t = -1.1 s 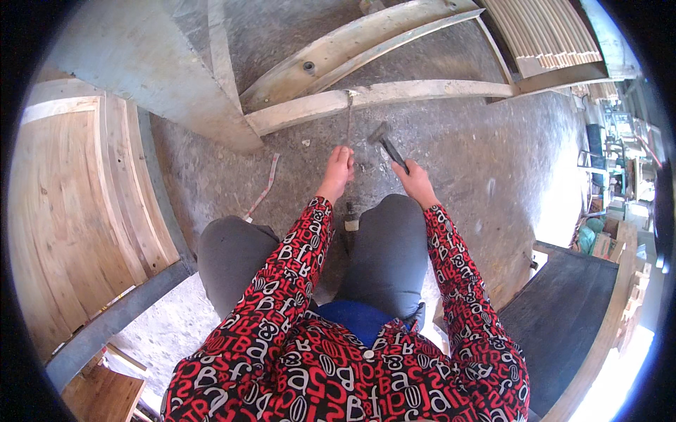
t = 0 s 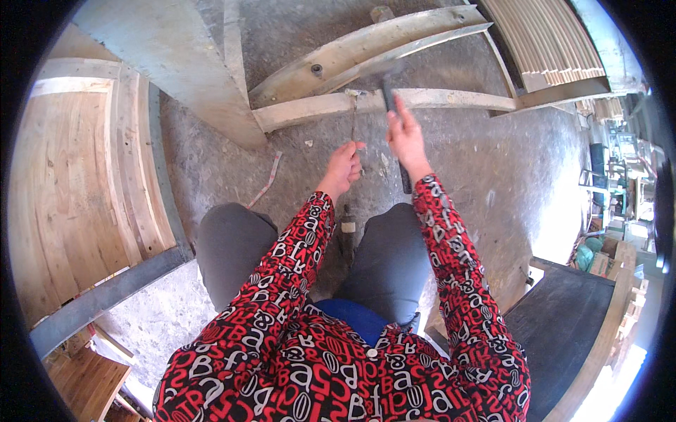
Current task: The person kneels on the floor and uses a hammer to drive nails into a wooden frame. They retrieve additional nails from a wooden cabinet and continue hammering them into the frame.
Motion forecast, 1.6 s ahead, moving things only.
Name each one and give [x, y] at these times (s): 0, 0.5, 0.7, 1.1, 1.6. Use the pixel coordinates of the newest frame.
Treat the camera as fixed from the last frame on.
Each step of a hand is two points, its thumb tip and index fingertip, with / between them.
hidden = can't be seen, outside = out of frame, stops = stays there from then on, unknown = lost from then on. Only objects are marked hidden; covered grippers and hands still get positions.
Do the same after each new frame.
hammer with black handle: [389, 99] [368, 110] [390, 106] [422, 199] hidden
thin metal chisel rod: [354, 127] [353, 130] [349, 131] [328, 193] hidden
left hand: [354, 141]/[364, 146] [354, 146]/[364, 150] [348, 147]/[356, 155] [341, 195]/[329, 203] [353, 232]/[333, 231]
right hand: [388, 115]/[394, 97] [375, 122]/[380, 106] [391, 124]/[396, 118] [420, 218]/[427, 214] [406, 290]/[403, 290]

